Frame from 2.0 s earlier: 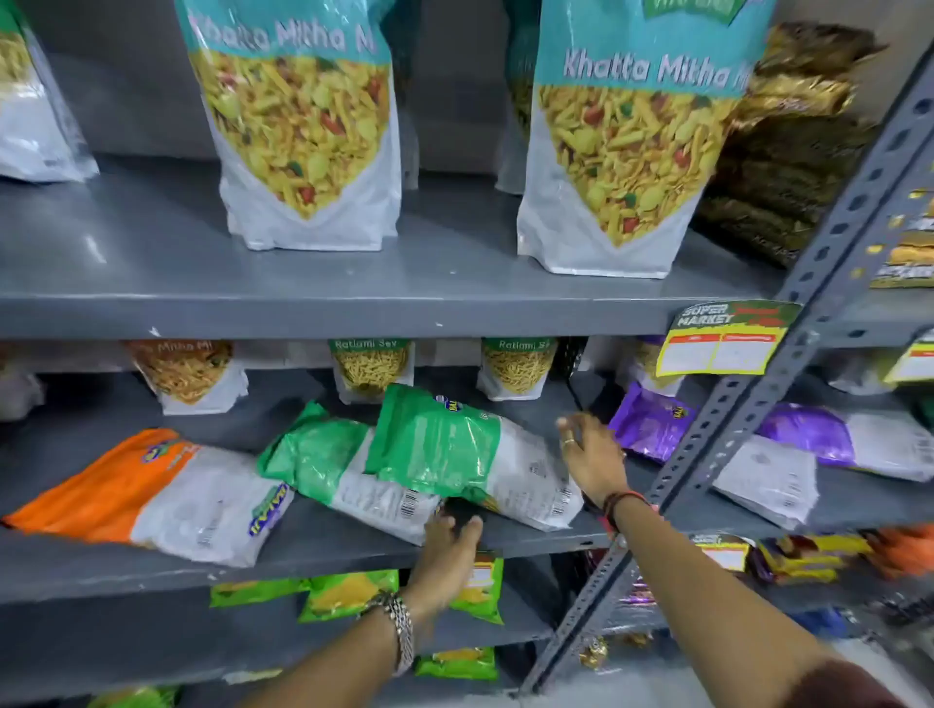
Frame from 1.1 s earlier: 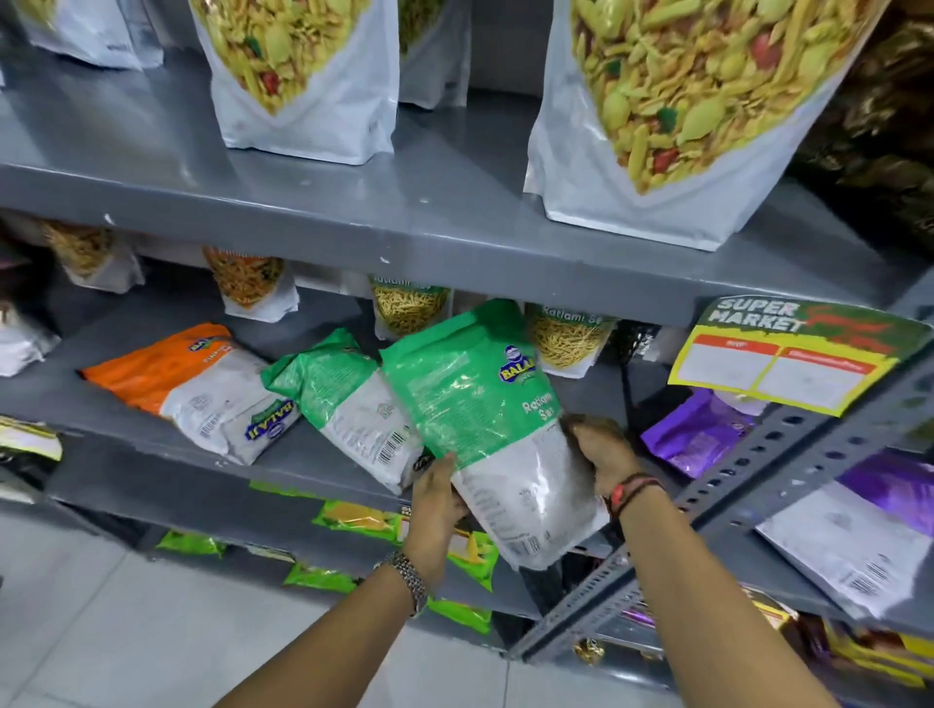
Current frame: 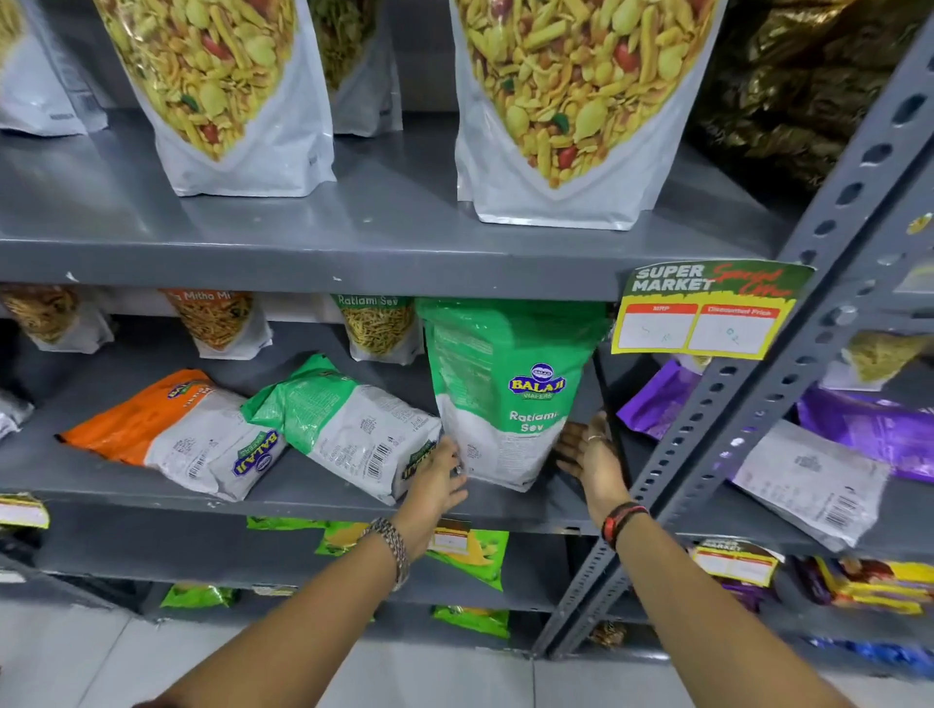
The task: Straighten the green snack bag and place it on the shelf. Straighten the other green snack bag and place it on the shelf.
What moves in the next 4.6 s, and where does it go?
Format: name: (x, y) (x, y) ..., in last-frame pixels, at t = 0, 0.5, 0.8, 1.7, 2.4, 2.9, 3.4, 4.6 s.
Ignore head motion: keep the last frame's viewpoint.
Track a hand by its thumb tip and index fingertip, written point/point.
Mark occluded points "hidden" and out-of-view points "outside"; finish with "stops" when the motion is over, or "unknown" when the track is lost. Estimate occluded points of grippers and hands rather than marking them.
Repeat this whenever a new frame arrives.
green Balaji Ratlami Sev bag: (509, 391) (524, 395) (524, 394) (553, 377) (581, 394) stops
green Balaji Ratlami Sev bag: (343, 428) (343, 428) (343, 428) (343, 428) (356, 428) (344, 390) (374, 383) (385, 387)
left hand: (452, 437)/(464, 440) (464, 416)/(476, 420) (494, 476)/(482, 457) (473, 483)/(479, 482) (313, 433)/(330, 450) (293, 378)/(307, 383) (314, 389)/(323, 388) (356, 458)/(360, 443)
right hand: (595, 413)/(553, 425) (591, 446)/(550, 449) (600, 382)/(549, 387) (526, 467)/(517, 464) (395, 389)/(413, 392) (433, 410)/(407, 398) (438, 406)/(431, 405) (454, 371)/(435, 383)

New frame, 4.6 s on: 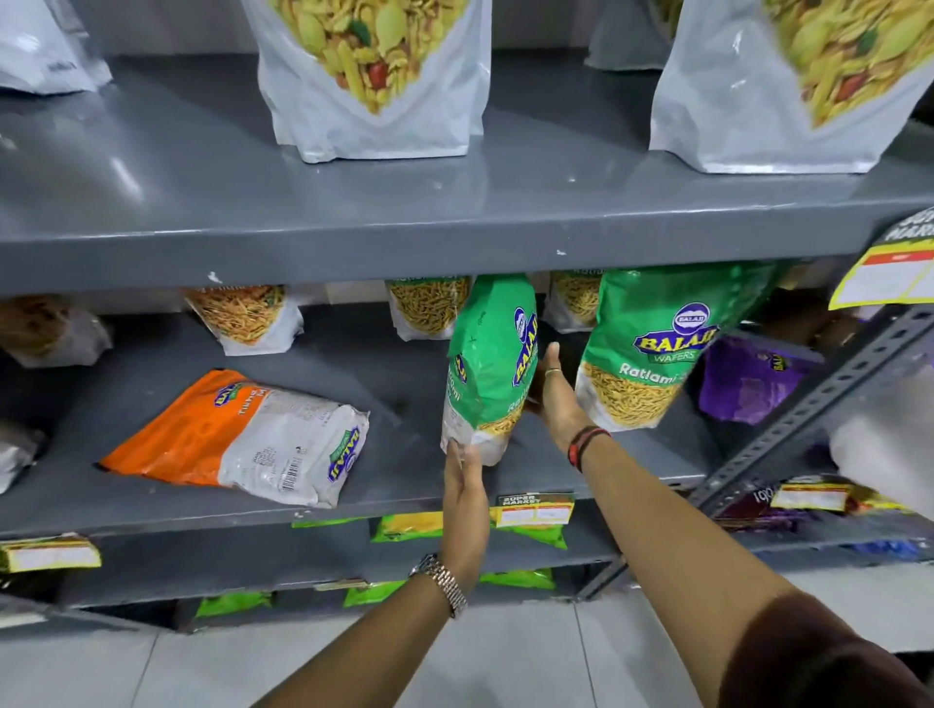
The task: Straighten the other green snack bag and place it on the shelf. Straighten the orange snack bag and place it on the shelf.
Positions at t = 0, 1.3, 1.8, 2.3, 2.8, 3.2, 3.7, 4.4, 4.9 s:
orange Balaji Tikha Mitha Mix bag: (241, 439) (252, 442) (260, 439) (208, 414) (260, 369) (272, 377) (274, 386) (253, 374) (261, 364)
left hand: (472, 447)/(459, 429) (229, 491)/(270, 497) (206, 481)/(239, 489) (116, 446)/(136, 445) (157, 375)/(149, 395) (192, 413)/(221, 417) (212, 397)/(235, 400) (165, 399)/(225, 385) (77, 448)/(127, 439)
right hand: (550, 342)/(514, 357) (353, 391)/(356, 423) (299, 385)/(318, 389) (315, 427)/(286, 436) (338, 409)/(324, 405) (331, 393)/(321, 425) (325, 417)/(298, 444) (333, 378)/(324, 388) (281, 465)/(291, 462)

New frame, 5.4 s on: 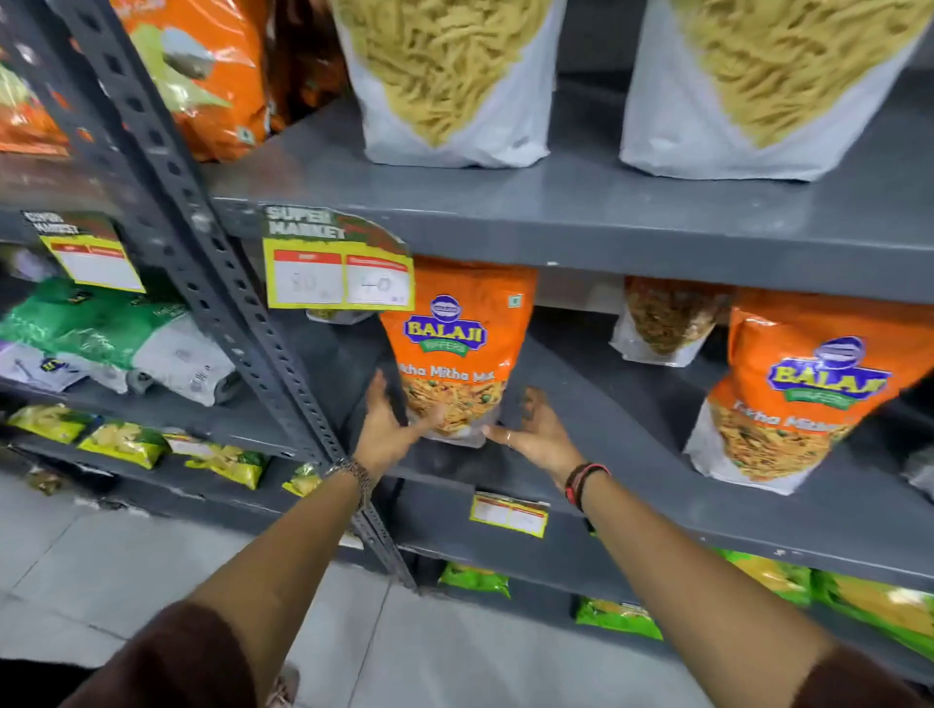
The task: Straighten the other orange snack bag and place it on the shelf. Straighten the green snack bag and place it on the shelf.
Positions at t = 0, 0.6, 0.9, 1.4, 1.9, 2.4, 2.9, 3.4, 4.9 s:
orange Balaji Tikha Mitha Mix bag: (803, 391) (803, 391) (803, 391) (803, 391) (758, 383) (692, 370) stops
orange Balaji Tikha Mitha Mix bag: (454, 350) (456, 345) (454, 343) (436, 339) stops
left hand: (442, 409)/(384, 371) (435, 385)/(406, 350) (429, 404)/(405, 376) (598, 451)/(590, 430) (683, 463)/(672, 415) (611, 439)/(608, 411) (621, 477)/(617, 462) outside/(902, 475) (903, 509)/(911, 511)
right hand: (481, 428)/(516, 391) (460, 400)/(489, 373) (480, 422)/(507, 390) (799, 502)/(810, 488) (759, 472)/(772, 435) (719, 467)/(718, 428) (882, 532)/(881, 499) outside outside

